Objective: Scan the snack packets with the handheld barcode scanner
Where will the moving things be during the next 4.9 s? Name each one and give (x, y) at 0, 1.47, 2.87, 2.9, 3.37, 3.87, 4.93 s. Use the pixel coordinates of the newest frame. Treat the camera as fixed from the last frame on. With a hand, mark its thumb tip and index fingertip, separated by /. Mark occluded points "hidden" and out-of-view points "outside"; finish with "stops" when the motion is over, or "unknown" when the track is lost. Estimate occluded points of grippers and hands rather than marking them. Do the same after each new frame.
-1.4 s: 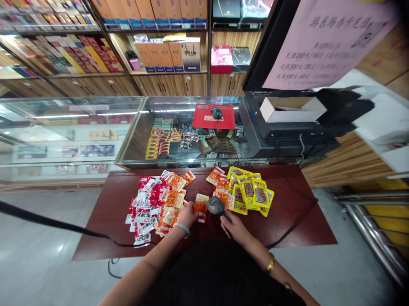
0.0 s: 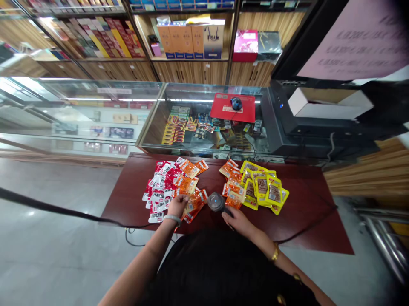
handheld barcode scanner: (218, 203) (215, 200) (230, 198) (230, 198) (225, 200) (220, 203) (239, 196)
orange snack packet: hidden hidden hidden hidden (181, 211) (185, 202) (237, 186)
left hand: (188, 199)/(188, 201) (186, 189)/(184, 176) (216, 198)/(217, 191) (211, 199)/(212, 192) (182, 222)/(173, 206) (190, 210)/(179, 200) (232, 194)/(232, 183)
right hand: (222, 214)/(220, 211) (218, 210)/(217, 207) (234, 208)/(231, 209) (234, 208)/(230, 209) unknown

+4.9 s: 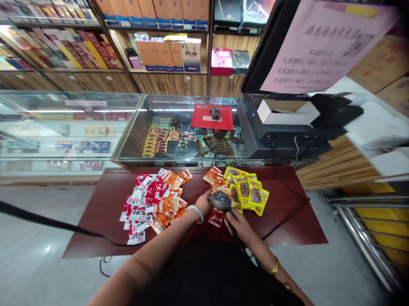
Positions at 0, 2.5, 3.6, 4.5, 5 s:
handheld barcode scanner: (222, 203) (206, 212) (215, 210) (210, 213) (215, 210)
orange snack packet: hidden (186, 215) (209, 208) hidden hidden
orange snack packet: hidden hidden hidden (193, 200) (202, 198)
left hand: (217, 202)/(217, 190) (180, 223)/(181, 212) (204, 212)/(206, 204) (190, 198)/(188, 196) (202, 198)/(200, 196)
right hand: (226, 213)/(224, 217) (211, 220)/(209, 223) (220, 218)/(216, 219) (214, 221)/(211, 223) (220, 220)/(215, 219)

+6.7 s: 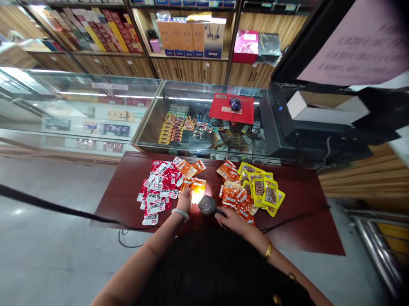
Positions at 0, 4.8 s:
handheld barcode scanner: (209, 207) (223, 193)
left hand: (193, 191)/(193, 193) (216, 196)/(214, 192)
right hand: (214, 215)/(213, 218) (228, 201)/(225, 205)

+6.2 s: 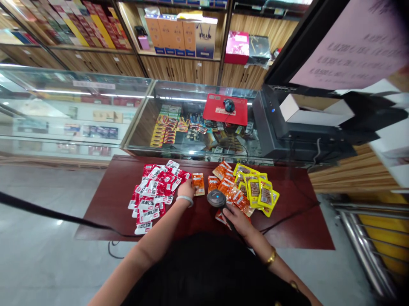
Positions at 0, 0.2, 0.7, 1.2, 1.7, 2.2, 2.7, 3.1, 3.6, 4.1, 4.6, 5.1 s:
handheld barcode scanner: (218, 201) (218, 202) (223, 203) (228, 202) (201, 201) (197, 196) (205, 183) (201, 187) (203, 190) (202, 189) (202, 189) (199, 192)
orange snack packet: (198, 184) (197, 182) (208, 184) (215, 183) (213, 185) (213, 185) hidden hidden hidden hidden hidden hidden
red and white snack packet: hidden hidden (185, 177) (185, 177) (183, 176) (189, 171) (199, 177) (202, 174) stops
red and white snack packet: hidden hidden hidden hidden hidden hidden hidden hidden (168, 177) (185, 175) (195, 177) hidden
left hand: (197, 187)/(193, 181) (195, 185)/(193, 186) (207, 187)/(205, 187) (217, 192)/(217, 188) (179, 179)/(180, 170) (188, 176)/(186, 170) (197, 181)/(197, 176) (175, 185)/(177, 179) (176, 174)/(174, 173) (184, 166)/(184, 165) (195, 169)/(194, 169) (164, 174)/(148, 166)
right hand: (223, 209)/(220, 211) (222, 210)/(221, 213) (229, 212)/(227, 217) (236, 212)/(232, 218) (205, 209)/(204, 213) (199, 206)/(199, 208) (207, 189)/(208, 196) (203, 193)/(205, 200) (205, 197)/(205, 204) (204, 196)/(205, 202) (206, 196)/(205, 202) (202, 198)/(202, 204)

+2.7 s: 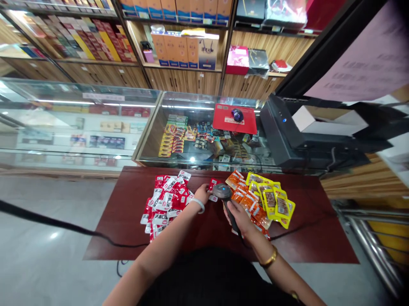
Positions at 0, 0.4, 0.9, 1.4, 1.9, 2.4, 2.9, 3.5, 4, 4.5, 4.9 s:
handheld barcode scanner: (224, 195) (220, 200) (221, 202) (221, 201) (221, 202) (218, 204) (219, 206) (220, 211) (231, 209) (237, 211) (232, 221)
red and white snack packet: hidden hidden (187, 190) (203, 188) (212, 189) hidden hidden (222, 221) (222, 221) (229, 221) (211, 219)
red and white snack packet: hidden hidden hidden hidden hidden hidden (164, 182) (200, 189) (218, 192) stops
left hand: (211, 192)/(210, 186) (189, 197)/(191, 191) (190, 185)/(188, 185) (197, 176)/(197, 175) (208, 179)/(207, 179) (177, 185)/(162, 177) (171, 184)/(161, 181) (198, 189)/(194, 184) (213, 196)/(210, 183) (223, 232)/(223, 214) (213, 224)/(210, 224)
right hand: (228, 202)/(227, 209) (224, 206)/(224, 213) (225, 210)/(224, 217) (225, 209)/(225, 216) (226, 209)/(224, 215) (222, 212)/(221, 217) (224, 215)/(223, 221) (226, 220)/(222, 224) (235, 220)/(233, 226) (242, 221)/(241, 228) (237, 233)/(233, 235)

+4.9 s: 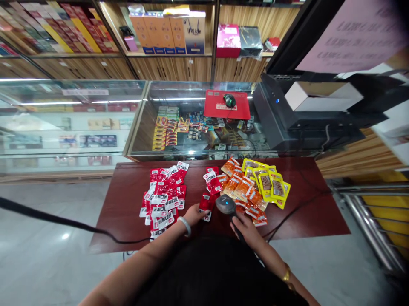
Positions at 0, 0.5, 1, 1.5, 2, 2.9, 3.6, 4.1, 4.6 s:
handheld barcode scanner: (227, 207) (218, 209) (207, 206) (209, 205) (212, 201) (213, 200) (212, 201) stops
red and white snack packet: (206, 207) (211, 214) (215, 216) stops
red and white snack packet: (181, 196) (181, 196) (184, 195) (190, 197) (199, 197) hidden hidden hidden hidden
red and white snack packet: hidden hidden hidden hidden hidden (179, 198) (190, 198) (196, 194) (203, 187)
left hand: (210, 211)/(207, 211) (214, 220)/(213, 213) (194, 215)/(191, 197) (186, 203)/(185, 192) (198, 201)/(194, 195) (180, 200)/(169, 193) (187, 203)/(193, 188) (195, 192)/(192, 191) (200, 186)/(199, 187)
right hand: (232, 216)/(229, 219) (224, 219)/(220, 217) (212, 216)/(210, 211) (214, 213)/(212, 209) (218, 210)/(213, 209) (218, 208)/(214, 208) (217, 209)/(213, 207) (218, 212)/(214, 212) (219, 212)/(215, 210)

